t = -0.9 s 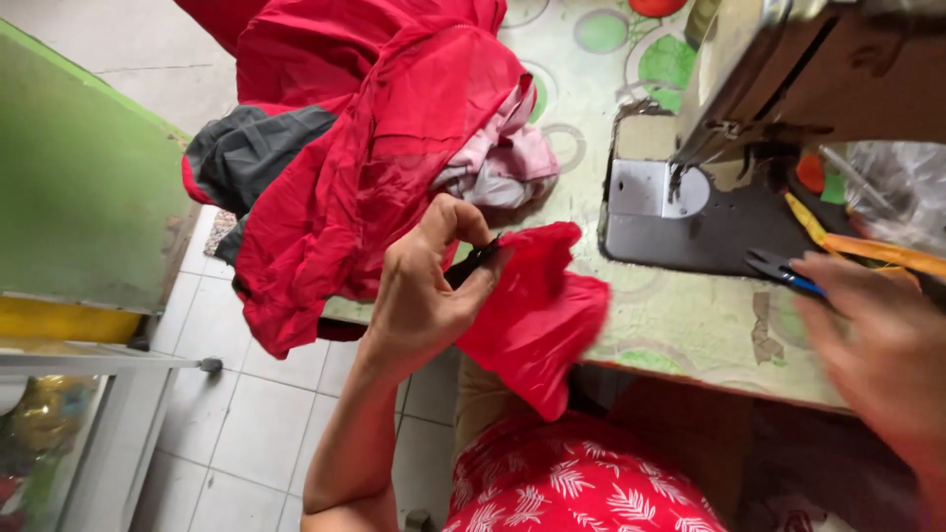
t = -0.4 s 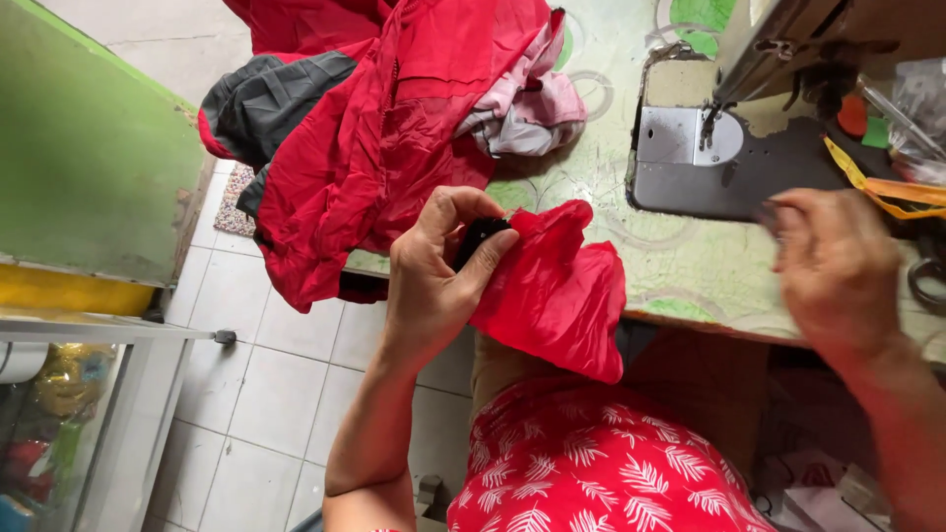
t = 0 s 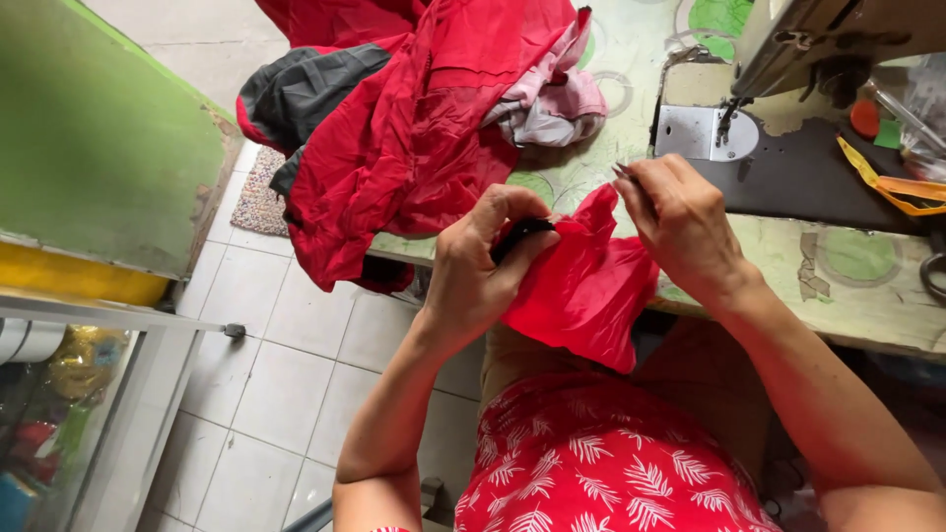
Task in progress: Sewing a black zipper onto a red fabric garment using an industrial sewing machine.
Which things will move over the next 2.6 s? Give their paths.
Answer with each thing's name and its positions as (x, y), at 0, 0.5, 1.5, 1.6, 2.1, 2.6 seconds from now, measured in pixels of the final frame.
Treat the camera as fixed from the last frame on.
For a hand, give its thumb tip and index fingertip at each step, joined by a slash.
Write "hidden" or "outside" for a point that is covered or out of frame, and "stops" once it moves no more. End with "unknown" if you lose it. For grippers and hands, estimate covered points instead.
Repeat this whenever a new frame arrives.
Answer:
red fabric piece with black zipper: (582, 284) (571, 295) (641, 270) (638, 264) (618, 267) (615, 262)
blue thread snips: (630, 177) (692, 186) (826, 206) stops
left hand: (552, 232)/(540, 215) (614, 207)/(609, 176) (604, 248)/(629, 214) (635, 289)/(648, 235) (555, 285)/(551, 218) (573, 284)/(565, 233)
right hand: (620, 183)/(626, 178) (746, 192)/(760, 153) (741, 248)/(766, 194) (633, 287)/(641, 232) (668, 321)/(706, 256) (682, 311)/(698, 253)

